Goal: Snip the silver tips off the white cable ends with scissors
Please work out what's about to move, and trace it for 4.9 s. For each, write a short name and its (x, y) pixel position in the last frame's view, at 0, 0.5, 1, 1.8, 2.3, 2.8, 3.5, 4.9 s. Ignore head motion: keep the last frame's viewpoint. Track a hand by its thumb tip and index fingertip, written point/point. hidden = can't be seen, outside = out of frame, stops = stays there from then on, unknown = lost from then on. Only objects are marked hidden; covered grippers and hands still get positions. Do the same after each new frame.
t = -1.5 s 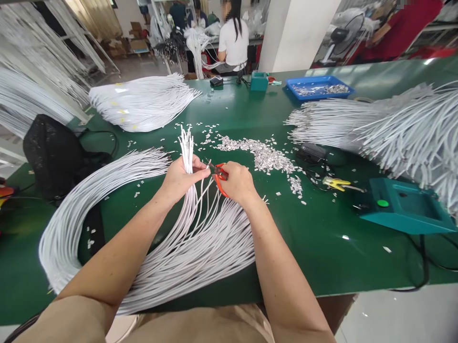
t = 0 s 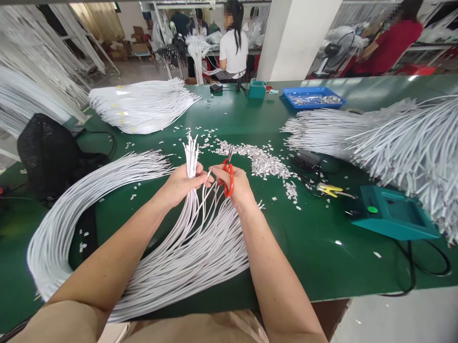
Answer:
red-handled scissors: (228, 172) (228, 172) (235, 169) (233, 169) (218, 179) (218, 178) (231, 171) (240, 171)
bunch of long white cables: (192, 197) (192, 198) (201, 202) (191, 195) (190, 195) (190, 195) (193, 198) (194, 193)
left hand: (210, 177)/(198, 174) (210, 177)/(203, 174) (219, 183)/(221, 183) (211, 173)/(203, 169) (208, 170)/(200, 169) (208, 171)/(201, 170) (211, 173)/(203, 173) (207, 169)/(208, 165)
right hand: (212, 167)/(212, 171) (218, 167)/(217, 171) (222, 158)/(219, 163) (218, 163)/(215, 169) (213, 178)/(221, 185) (214, 177)/(222, 186) (213, 167)/(213, 169) (231, 168)/(232, 174)

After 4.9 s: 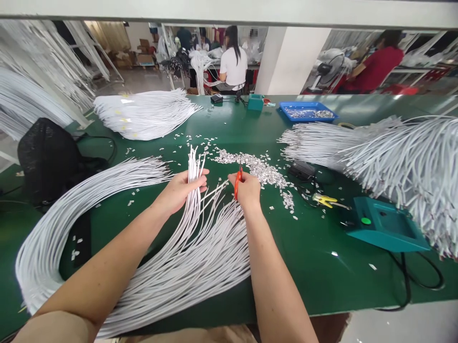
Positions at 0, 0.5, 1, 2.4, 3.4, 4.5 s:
red-handled scissors: (238, 179) (239, 178) (226, 180) (217, 188) (226, 181) (227, 179)
left hand: (206, 177)/(208, 173) (212, 188)/(209, 180) (214, 184)/(204, 181) (207, 182)/(198, 178) (210, 186)/(201, 178) (206, 176)/(196, 176)
right hand: (229, 176)/(231, 182) (232, 168)/(228, 166) (209, 176)/(212, 181) (213, 186)/(219, 194) (210, 178)/(209, 178) (214, 171)/(210, 172)

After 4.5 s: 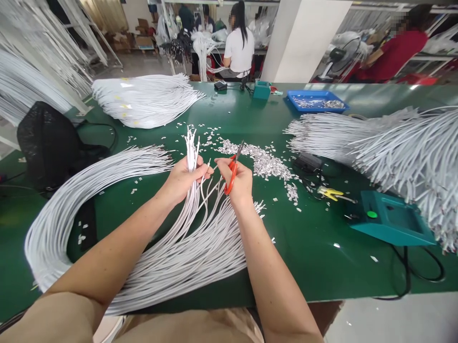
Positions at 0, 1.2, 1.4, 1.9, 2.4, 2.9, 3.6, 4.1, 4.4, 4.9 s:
red-handled scissors: (233, 170) (238, 168) (238, 167) (231, 169) (236, 170) (234, 171) (230, 170) (221, 176) stops
left hand: (212, 166)/(201, 165) (218, 173)/(211, 166) (214, 171)/(216, 156) (214, 174)/(218, 158) (215, 174)/(218, 159) (215, 178)/(217, 163) (216, 177)/(216, 163) (211, 171)/(210, 157) (211, 171)/(210, 156) (212, 172)/(209, 168)
right hand: (220, 160)/(215, 162) (221, 159)/(224, 173) (223, 160)/(222, 167) (218, 166)/(218, 170) (218, 162)/(216, 167) (215, 167)/(217, 170) (216, 169)/(216, 174) (219, 176)/(224, 183) (220, 173)/(227, 182) (214, 175)/(222, 182)

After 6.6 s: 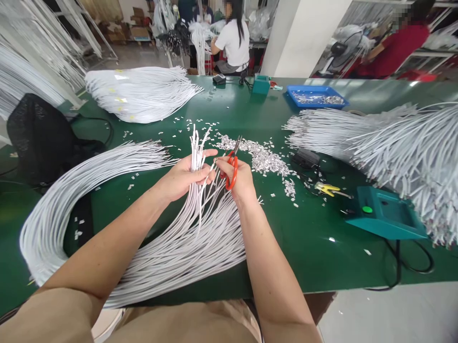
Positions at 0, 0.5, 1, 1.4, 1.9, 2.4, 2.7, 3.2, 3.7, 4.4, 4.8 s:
red-handled scissors: (233, 164) (237, 165) (234, 165) (230, 164) (217, 172) (217, 172) (229, 166) (230, 165) (247, 161) (227, 166) (229, 165)
left hand: (212, 168)/(216, 153) (213, 167)/(212, 161) (215, 169)/(208, 167) (212, 166)/(207, 161) (212, 167)/(208, 164) (208, 164)/(208, 165) (209, 164)/(207, 162) (211, 166)/(210, 156) (213, 168)/(214, 164) (212, 176)/(214, 170) (210, 168)/(203, 166)
right hand: (217, 158)/(217, 162) (227, 157)/(225, 158) (214, 160)/(214, 165) (214, 160)/(213, 165) (214, 171)/(221, 179) (211, 170)/(218, 177) (216, 165)/(215, 165) (213, 161)/(214, 163) (236, 150)/(233, 154) (215, 163)/(211, 161) (217, 162)/(214, 162)

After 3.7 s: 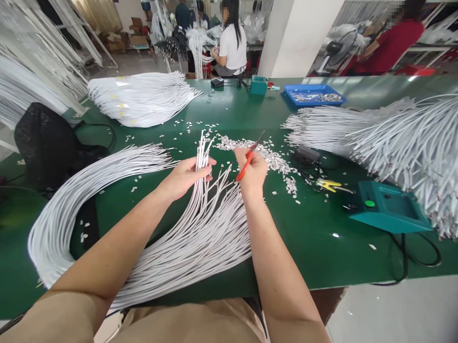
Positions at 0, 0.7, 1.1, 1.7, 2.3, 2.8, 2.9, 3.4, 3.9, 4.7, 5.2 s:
red-handled scissors: (248, 159) (228, 165) (230, 164) (220, 172) (220, 174) (232, 163) (229, 164) (230, 164) (230, 164) (220, 170) (221, 169)
bunch of long white cables: (200, 190) (202, 192) (194, 189) (193, 189) (193, 189) (194, 191) (194, 191) (196, 190) (193, 189) stops
left hand: (214, 167)/(215, 163) (213, 176)/(215, 170) (212, 168)/(204, 167) (211, 166)/(201, 163) (210, 168)/(203, 164) (213, 169)/(205, 163) (212, 171)/(205, 162) (214, 169)/(204, 167) (210, 167)/(213, 155) (207, 164)/(208, 156) (207, 163)/(208, 153)
right hand: (237, 149)/(234, 153) (216, 163)/(212, 162) (218, 162)/(215, 162) (218, 173)/(221, 179) (219, 173)/(222, 181) (216, 159)/(214, 160) (213, 162)/(212, 162) (215, 162)/(212, 162) (216, 163)/(212, 161) (220, 171)/(218, 175) (220, 167)/(224, 175)

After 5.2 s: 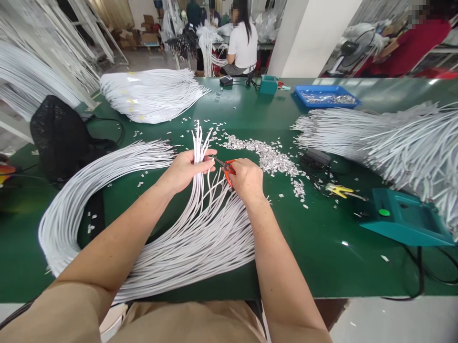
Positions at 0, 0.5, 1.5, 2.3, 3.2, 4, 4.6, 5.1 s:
red-handled scissors: (228, 169) (231, 164) (228, 167) (236, 165) (224, 170) (235, 165) (241, 165) (232, 167)
left hand: (214, 162)/(215, 152) (215, 164)/(214, 152) (219, 170)/(215, 159) (216, 167)/(221, 156) (214, 162)/(213, 153) (219, 168)/(219, 153) (219, 164)/(217, 158) (217, 170)/(213, 168)
right hand: (227, 166)/(230, 175) (228, 164)/(226, 168) (222, 164)/(220, 170) (219, 162)/(214, 155) (223, 170)/(226, 177) (220, 157)/(219, 164) (230, 157)/(226, 156) (214, 164)/(215, 167)

